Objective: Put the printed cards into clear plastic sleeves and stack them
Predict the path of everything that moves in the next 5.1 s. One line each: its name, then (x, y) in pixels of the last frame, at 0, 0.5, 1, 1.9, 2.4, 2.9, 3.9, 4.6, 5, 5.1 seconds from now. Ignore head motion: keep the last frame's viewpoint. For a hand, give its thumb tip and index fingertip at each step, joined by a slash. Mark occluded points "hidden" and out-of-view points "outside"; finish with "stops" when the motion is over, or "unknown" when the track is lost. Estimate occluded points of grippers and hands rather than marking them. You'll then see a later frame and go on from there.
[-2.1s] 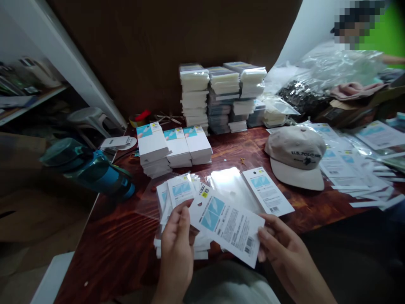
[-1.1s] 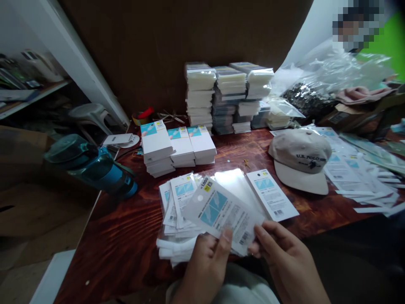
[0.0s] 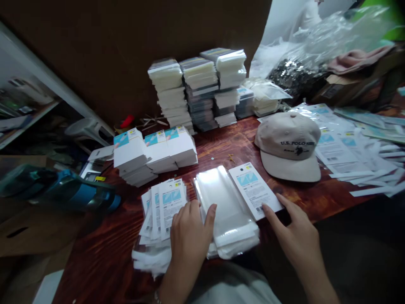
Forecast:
white and blue printed card: (254, 189) (256, 187) (268, 186) (239, 235) (217, 221) (213, 209) (162, 211) stops
clear plastic sleeve: (225, 207) (225, 207) (225, 207) (191, 217) (183, 205) (211, 209) (162, 212) stops
white and blue printed card: hidden hidden (252, 190) (252, 190) (252, 190) (252, 190) (252, 190) (261, 185) (228, 232) (228, 227)
clear plastic sleeve: hidden hidden hidden (202, 192) (202, 192) (202, 192) (202, 192) (201, 193) (165, 208) (169, 204)
left hand: (210, 207)/(201, 213) (206, 203)/(204, 213) (209, 208)/(206, 191) (187, 215)/(189, 206) (183, 217)/(182, 205) (202, 221)/(207, 213) (208, 202)/(200, 211) (199, 202)/(199, 197) (185, 202)/(185, 197) (188, 206)/(189, 199)
right hand: (265, 205)/(275, 195) (274, 202)/(282, 191) (286, 207)/(294, 197) (262, 220)/(259, 215) (247, 229)/(242, 218) (232, 237)/(231, 247) (266, 203)/(272, 194) (274, 201)/(279, 192) (252, 224)/(246, 219) (252, 219)/(247, 215)

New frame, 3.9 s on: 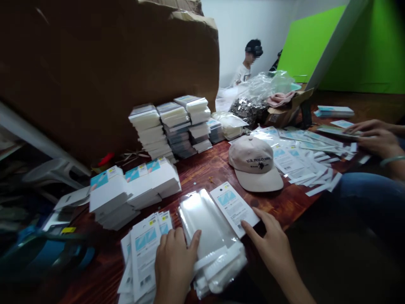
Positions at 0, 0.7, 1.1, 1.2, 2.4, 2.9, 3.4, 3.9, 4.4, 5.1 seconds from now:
white and blue printed card: (234, 208) (237, 203) (213, 257) (212, 251) (201, 257) (187, 254) (163, 247) (146, 252) stops
clear plastic sleeve: (207, 232) (183, 224) (159, 241) (163, 236) (198, 251) (188, 253) (165, 249) (146, 254) stops
white and blue printed card: hidden hidden (234, 208) (234, 208) (234, 208) (234, 208) (234, 208) (234, 208) (240, 210) (230, 287)
clear plastic sleeve: hidden hidden (192, 211) (192, 211) (192, 211) (192, 211) (192, 211) (192, 211) (208, 228) (162, 258)
left hand: (195, 230)/(188, 243) (184, 232)/(185, 227) (169, 235)/(170, 229) (172, 238)/(174, 231) (192, 248)/(199, 239) (166, 246)/(177, 235) (160, 251)/(164, 245) (180, 237)/(177, 246) (193, 231)/(191, 247) (168, 247)/(169, 242)
right hand: (246, 220)/(251, 210) (250, 216)/(254, 207) (233, 243)/(230, 240) (232, 238)/(230, 235) (236, 256)/(237, 251) unknown

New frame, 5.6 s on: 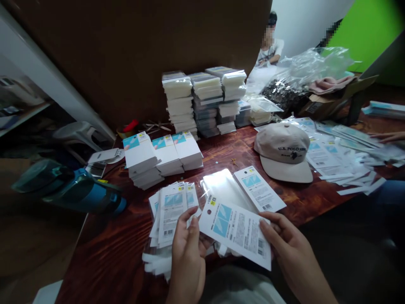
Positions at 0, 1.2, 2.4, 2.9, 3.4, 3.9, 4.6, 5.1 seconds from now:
white and blue printed card: (235, 230) (179, 208) (183, 205) stops
clear plastic sleeve: (193, 215) (179, 209) (184, 206) stops
white and blue printed card: (259, 190) (259, 190) (262, 186) (265, 188) (267, 247) (247, 218) (231, 209) (195, 207)
clear plastic sleeve: (225, 186) (225, 186) (225, 186) (237, 202) (207, 206) (216, 201) (233, 209) (195, 208)
left hand: (198, 217)/(194, 210) (168, 222)/(152, 213) (218, 202)/(216, 210) (216, 207)/(216, 200) (200, 195)/(200, 198) (215, 201)/(213, 200) (238, 225)/(237, 223) unknown
right hand: (260, 220)/(258, 217) (266, 203)/(277, 194) (280, 201)/(284, 192) (285, 200)/(284, 195) (283, 220)/(276, 219) (271, 215)/(267, 212) (257, 216)/(253, 223) (255, 218)/(252, 209)

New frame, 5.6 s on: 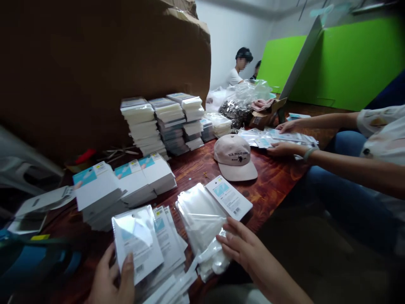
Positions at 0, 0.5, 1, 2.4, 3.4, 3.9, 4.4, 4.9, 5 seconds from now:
white and blue printed card: (137, 245) (144, 253) (144, 253) (144, 253) (144, 253) (144, 253) (144, 253) hidden hidden
clear plastic sleeve: (137, 247) (144, 255) (144, 255) (144, 255) (144, 255) (144, 255) (144, 255) hidden hidden
white and blue printed card: (228, 198) (228, 198) (229, 196) (224, 239) (200, 244) (184, 239) (188, 257) (153, 243) (162, 238)
clear plastic sleeve: (202, 220) (203, 222) (207, 221) (169, 241) (154, 242) (182, 240) (188, 258) (153, 245) (162, 240)
left hand: (130, 252)/(119, 244) (195, 224)/(186, 205) (201, 213)/(204, 220) (173, 239)/(175, 247) (158, 241)/(161, 238) (191, 248)/(203, 250) (194, 259)/(199, 251) (141, 269)/(133, 262) (160, 256)/(156, 255)
right hand: (227, 229)/(228, 219) (232, 224)/(229, 218) (242, 211)/(244, 202) (235, 218)/(231, 216) (227, 249)/(231, 259) (206, 254)/(210, 260) (209, 256)/(202, 260) (238, 211)/(249, 200) (238, 213)/(247, 201)

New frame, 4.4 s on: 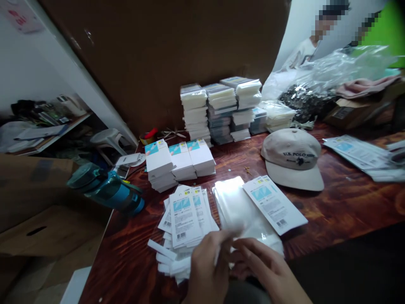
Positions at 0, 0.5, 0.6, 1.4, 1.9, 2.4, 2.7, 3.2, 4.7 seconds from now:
white and blue printed card: (221, 236) (191, 212) (198, 211) (197, 207) (197, 207) (197, 207) (197, 207) (197, 207) hidden
clear plastic sleeve: (221, 237) (191, 213) (198, 212) (197, 209) (197, 209) (197, 209) (197, 209) (197, 209) hidden
white and blue printed card: (275, 203) (275, 203) (275, 203) (282, 195) (290, 203) (267, 238) (249, 223) (250, 223) (192, 211)
clear plastic sleeve: (244, 209) (244, 209) (244, 209) (244, 209) (244, 213) (213, 207) (212, 204) (223, 210) (192, 213)
left hand: (228, 241)/(233, 237) (181, 226)/(176, 219) (196, 224)/(193, 221) (226, 210)/(223, 220) (232, 213)/(230, 193) (208, 203)/(218, 197) (220, 209)/(222, 203) (217, 207)/(220, 206) (205, 217)/(195, 212)
right hand: (242, 245)/(233, 245) (284, 217)/(300, 210) (282, 218)/(297, 211) (295, 213)/(309, 208) (312, 217)/(319, 212) (285, 226)/(283, 224) (272, 224)/(274, 220) (277, 231)/(272, 230) (290, 213)/(306, 207)

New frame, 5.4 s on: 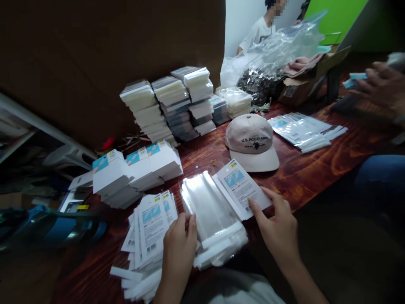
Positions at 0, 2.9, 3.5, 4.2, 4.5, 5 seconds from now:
white and blue printed card: (243, 187) hidden (153, 223) stops
clear plastic sleeve: (210, 213) hidden (153, 224) stops
white and blue printed card: hidden (235, 190) (235, 190) (245, 195) (237, 228) (215, 251)
clear plastic sleeve: hidden (205, 207) (205, 207) (195, 215) (178, 216) (159, 202)

